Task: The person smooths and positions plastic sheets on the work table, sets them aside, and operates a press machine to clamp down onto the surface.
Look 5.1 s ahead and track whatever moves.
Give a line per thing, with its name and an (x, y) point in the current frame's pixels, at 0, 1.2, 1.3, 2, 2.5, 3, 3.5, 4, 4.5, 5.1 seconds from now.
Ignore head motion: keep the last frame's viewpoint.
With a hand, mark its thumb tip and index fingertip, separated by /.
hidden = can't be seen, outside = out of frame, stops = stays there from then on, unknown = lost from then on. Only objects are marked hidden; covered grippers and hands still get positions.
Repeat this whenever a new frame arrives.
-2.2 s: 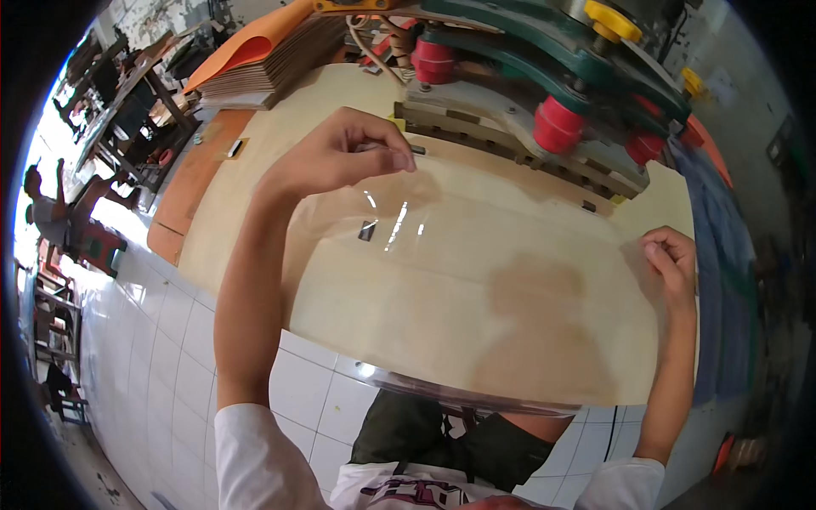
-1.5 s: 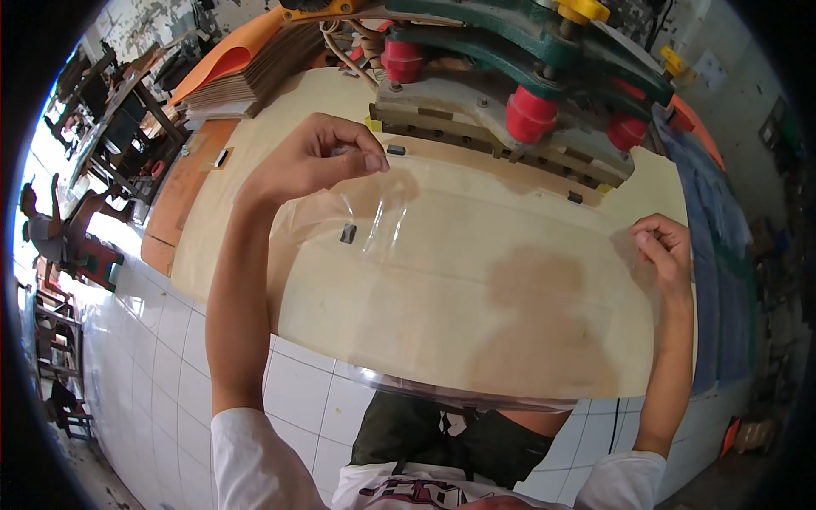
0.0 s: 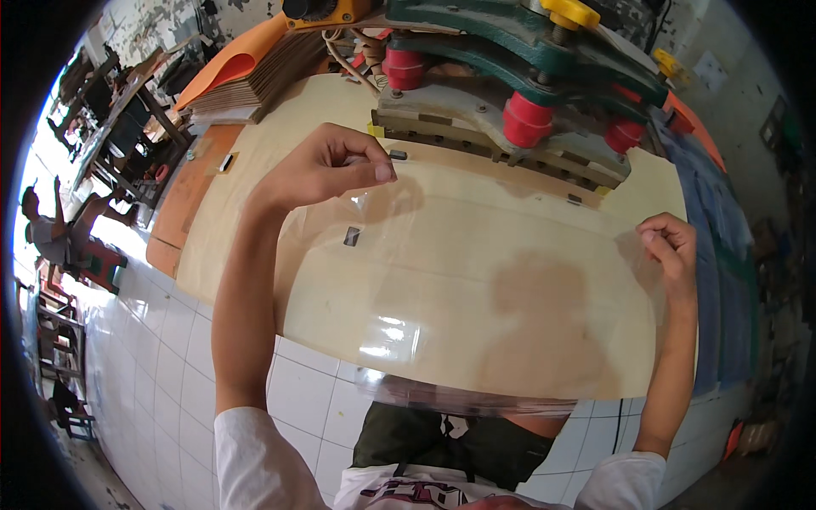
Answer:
clear plastic sheet: (485, 291) (496, 288) (497, 288) (496, 287) (495, 288) (497, 287) (496, 287) (496, 288) (501, 288) (503, 290)
left hand: (383, 172)/(385, 178) (404, 178)/(402, 186) (401, 175)/(400, 183) (386, 176)/(376, 183) (388, 175)/(382, 181) (391, 176)/(392, 175) (397, 179)/(402, 177) (395, 173)/(404, 171) (377, 166)/(383, 166) (370, 165)/(377, 164)

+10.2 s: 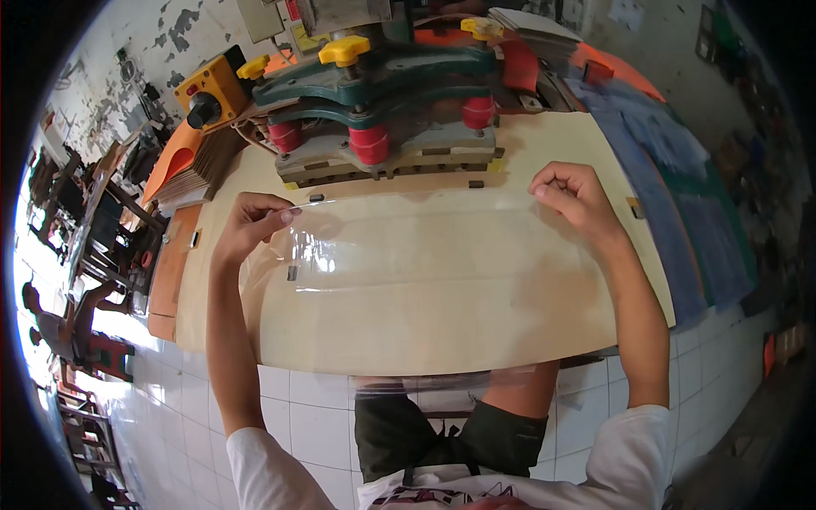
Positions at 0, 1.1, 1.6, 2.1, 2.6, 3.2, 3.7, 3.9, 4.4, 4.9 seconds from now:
clear plastic sheet: (418, 283) (415, 280) (417, 281) (423, 285) (431, 288) (428, 301) (426, 299) (423, 298) (427, 295) (409, 308)
left hand: (291, 216)/(296, 215) (289, 212)/(295, 208) (298, 214)/(300, 215) (302, 220)/(305, 222) (308, 226)/(307, 222) (496, 333)/(477, 284) stops
right hand: (539, 191)/(535, 197) (549, 189)/(551, 192) (553, 188)/(555, 193) (536, 195)/(541, 201) (526, 204)/(532, 211) (524, 220)/(531, 225) (560, 236)/(547, 216) (590, 245)/(569, 218) (658, 259)/(641, 237) (627, 175)/(603, 122)

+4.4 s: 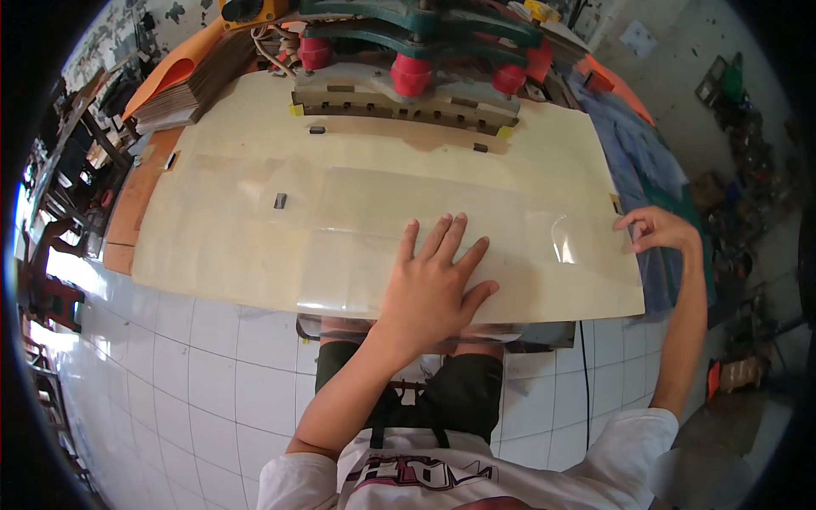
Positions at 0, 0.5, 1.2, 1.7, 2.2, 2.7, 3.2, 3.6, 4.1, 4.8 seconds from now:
left hand: (492, 284)/(483, 241) (490, 284)/(481, 241) (494, 286)/(485, 240) (492, 287)/(481, 244) (460, 304)/(454, 283) (344, 239)/(338, 209) (338, 236)/(333, 224) (334, 232)/(328, 222) (194, 209)/(186, 200) (186, 203)/(175, 195)
right hand: (635, 253)/(622, 232) (637, 163)/(619, 119) (552, 270)/(550, 233) (515, 249)/(519, 228) (505, 256)/(509, 240) (503, 257)/(505, 243) (508, 257)/(513, 239) (501, 260)/(504, 238) stops

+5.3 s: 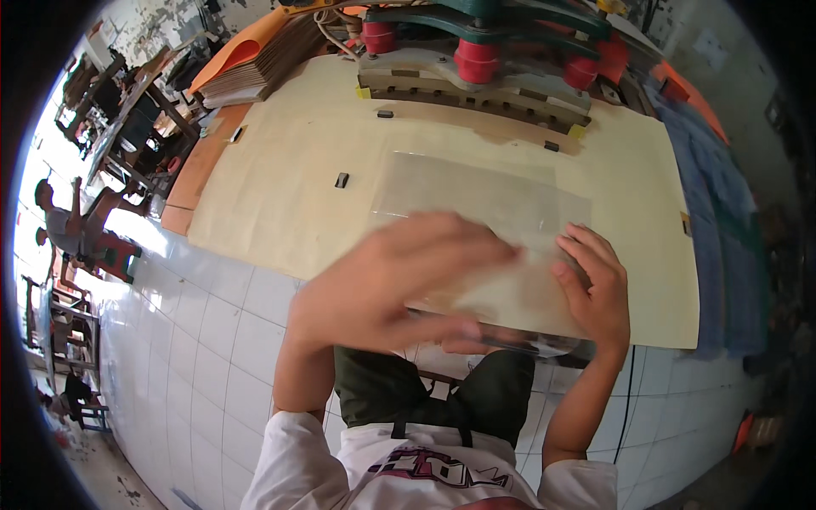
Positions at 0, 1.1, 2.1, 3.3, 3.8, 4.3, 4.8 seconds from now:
left hand: (464, 321)/(495, 253) (418, 232)/(415, 194) (422, 234)/(420, 196) stops

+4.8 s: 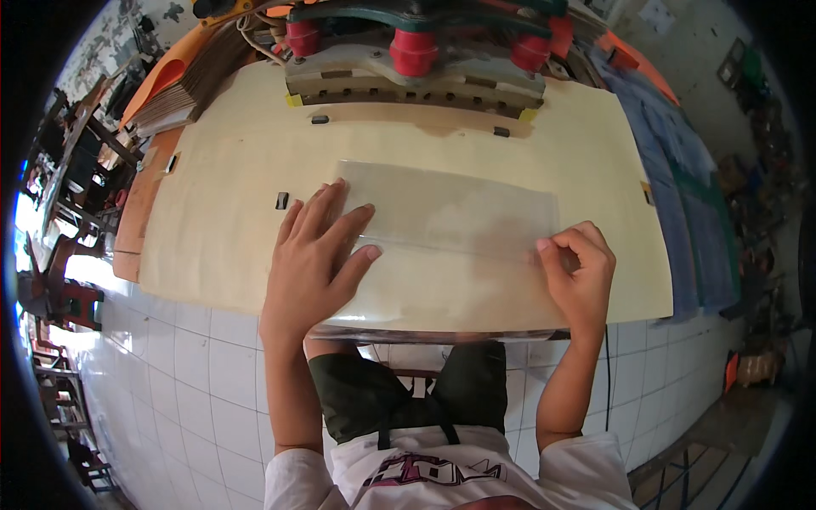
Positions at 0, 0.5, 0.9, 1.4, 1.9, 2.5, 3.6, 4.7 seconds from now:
clear plastic sheet: (444, 252) (445, 250) (440, 252) (444, 253) (444, 253) (615, 216) (670, 176) (690, 212)
right hand: (547, 242)/(555, 245) (559, 231)/(572, 205) (552, 186)/(541, 192) (519, 188)/(535, 207) (532, 202)/(536, 218) (730, 203)/(719, 213) (693, 157)/(689, 153) (715, 270)/(715, 267)

